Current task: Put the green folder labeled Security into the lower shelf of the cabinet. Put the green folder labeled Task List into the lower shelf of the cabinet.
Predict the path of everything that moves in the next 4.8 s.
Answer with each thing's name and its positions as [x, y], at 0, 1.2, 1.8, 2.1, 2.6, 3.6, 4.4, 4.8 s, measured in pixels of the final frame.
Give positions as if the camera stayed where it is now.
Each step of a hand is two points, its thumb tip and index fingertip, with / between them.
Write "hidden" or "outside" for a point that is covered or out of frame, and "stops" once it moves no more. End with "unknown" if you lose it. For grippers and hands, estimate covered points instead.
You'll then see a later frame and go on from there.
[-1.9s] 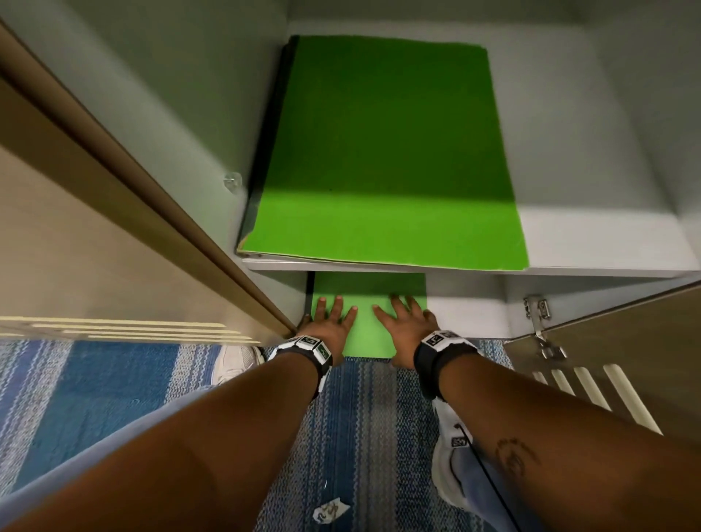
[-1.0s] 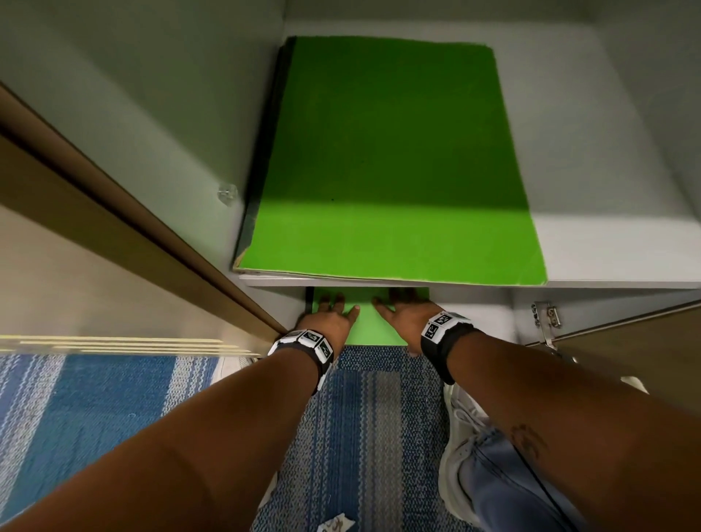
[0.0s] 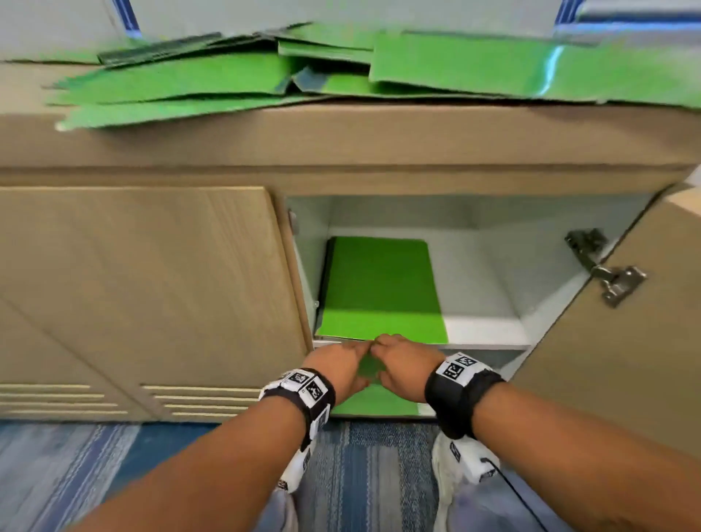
green folder labeled Task List: [504, 66] [504, 66] outside outside outside hidden [419, 222] [420, 333]
left hand: [370, 378]/[372, 338] [441, 133]/[427, 80] outside/[431, 7] outside outside outside [274, 243]/[278, 243] [328, 330]/[330, 324]
right hand: [381, 370]/[370, 348] outside/[475, 15] outside outside outside outside [508, 226]/[489, 195] [475, 316]/[463, 302]

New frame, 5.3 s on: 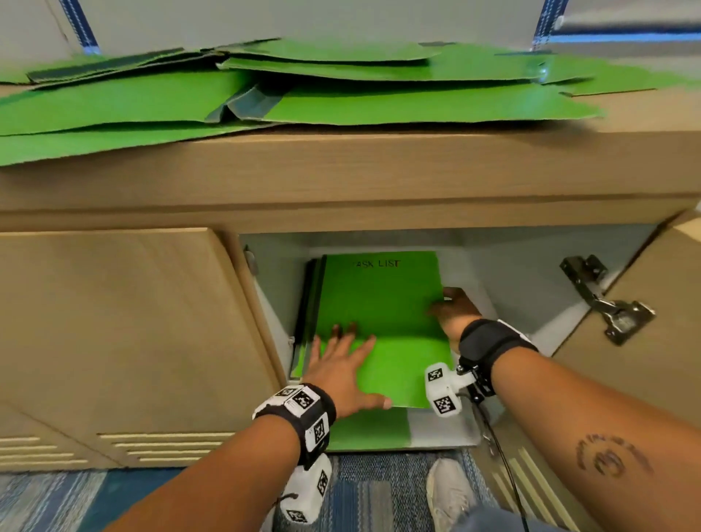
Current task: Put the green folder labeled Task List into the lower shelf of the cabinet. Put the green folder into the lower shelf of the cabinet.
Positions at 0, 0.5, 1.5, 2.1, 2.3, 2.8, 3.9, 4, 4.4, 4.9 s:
green folder labeled Task List: [378, 327] [357, 309] [338, 357] stops
plain green folder with gray spine: [329, 50] [329, 50] [329, 50] [329, 50] [329, 50] [329, 50] [385, 33] outside outside hidden
left hand: [390, 400]/[374, 333] [352, 390]/[360, 334] [386, 338]/[366, 279] [376, 99]/[331, 129] [355, 3]/outside [346, 90]/[283, 37] [331, 91]/[315, 69] [328, 55]/[290, 24] outside unknown
right hand: [427, 314]/[430, 297] [414, 311]/[418, 301] [401, 267]/[391, 250] [403, 92]/[388, 87] outside/[432, 1] outside/[461, 4] [456, 17]/[475, 34] outside outside unknown

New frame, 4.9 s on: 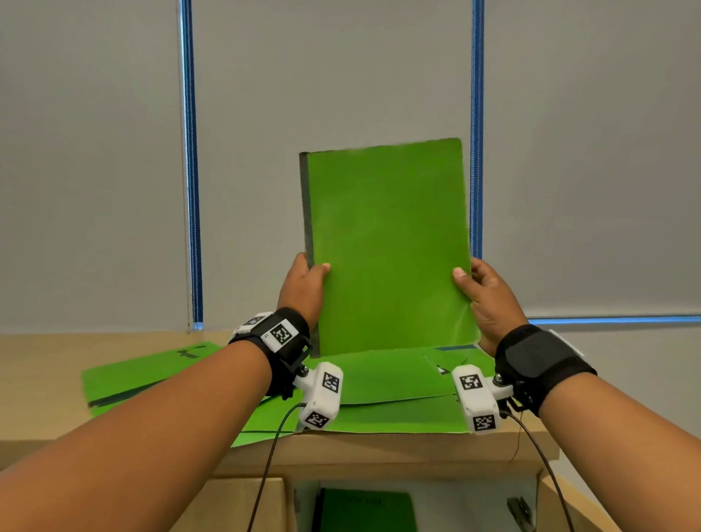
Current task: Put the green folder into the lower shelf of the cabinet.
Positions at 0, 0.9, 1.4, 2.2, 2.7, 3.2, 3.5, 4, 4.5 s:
plain green folder with gray spine: [388, 248] [376, 476] outside outside outside outside outside stops
left hand: [327, 263]/[329, 263] [301, 474]/[304, 475] outside outside outside outside outside [378, 523]/[371, 511] [347, 394]/[329, 407]
right hand: [453, 274]/[452, 259] [449, 501]/[430, 461] outside outside outside outside outside [375, 510]/[372, 513] [369, 404]/[360, 407]

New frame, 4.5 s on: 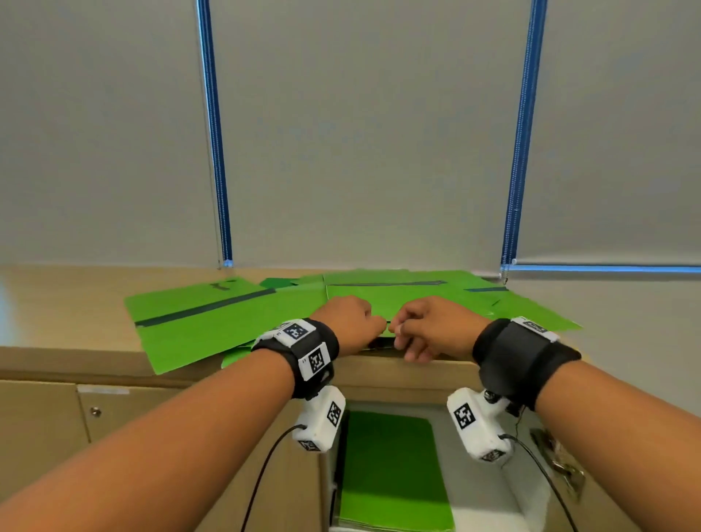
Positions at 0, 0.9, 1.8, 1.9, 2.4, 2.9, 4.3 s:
green folder with dark spine: [214, 315] [221, 318] [289, 209] [307, 191] [390, 257] [397, 252] [412, 507]
left hand: [380, 321]/[362, 332] [327, 342]/[290, 327] [267, 211]/[273, 208] [291, 204]/[299, 197] [395, 245]/[393, 223] [319, 209]/[317, 204] [349, 484]/[350, 473]
right hand: [402, 331]/[394, 333] [414, 324]/[414, 325] [391, 292]/[411, 299] [389, 254]/[397, 266] [416, 236]/[405, 216] [457, 229]/[466, 228] [471, 521]/[456, 495]

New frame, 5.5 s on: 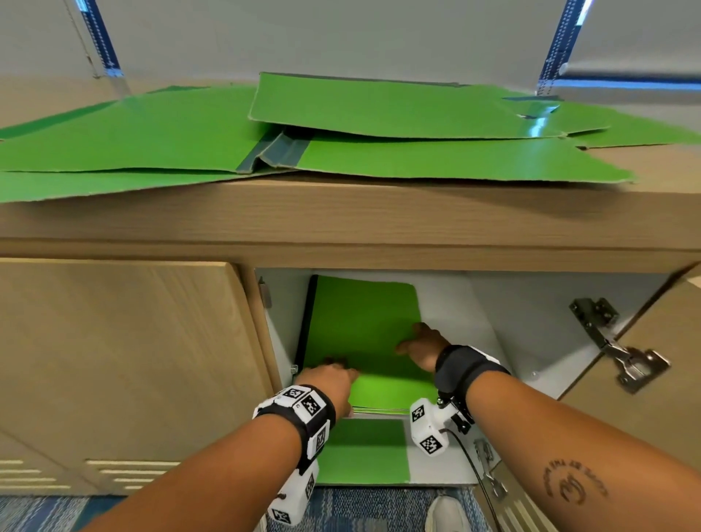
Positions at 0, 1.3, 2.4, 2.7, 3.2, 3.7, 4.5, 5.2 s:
plain green folder with gray spine: outside outside hidden hidden hidden hidden [401, 407] [378, 341]
left hand: [352, 408]/[358, 369] [350, 128]/[335, 78] outside outside unknown
right hand: [393, 348]/[416, 326] [468, 63]/[447, 96] outside outside outside [574, 242]/[561, 178] [453, 376]/[449, 355] [439, 336]/[433, 320]

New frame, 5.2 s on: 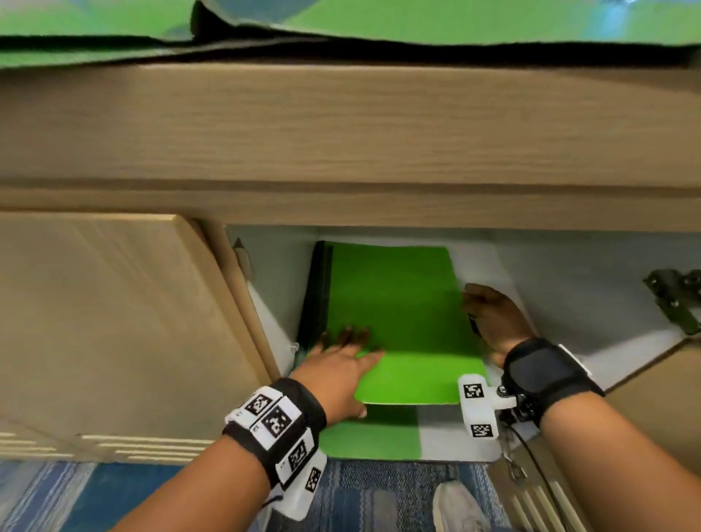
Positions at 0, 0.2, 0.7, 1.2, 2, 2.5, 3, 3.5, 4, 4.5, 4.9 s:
plain green folder with gray spine: [394, 324] [385, 317] [377, 312] [420, 386] [420, 386] [420, 386] [420, 386] [420, 386] [420, 386] hidden hidden
green folder with wide gray spine: [263, 16] [263, 16] [263, 16] [263, 16] [263, 16] outside hidden hidden [446, 25] [408, 311] [399, 332]
left hand: [365, 409]/[385, 341] [354, 400]/[374, 340] [360, 397]/[377, 335] [387, 378]/[387, 309] [304, 22]/outside outside unknown
right hand: [461, 311]/[455, 292] [453, 316]/[441, 303] [410, 324]/[419, 290] [418, 317]/[420, 283] unknown

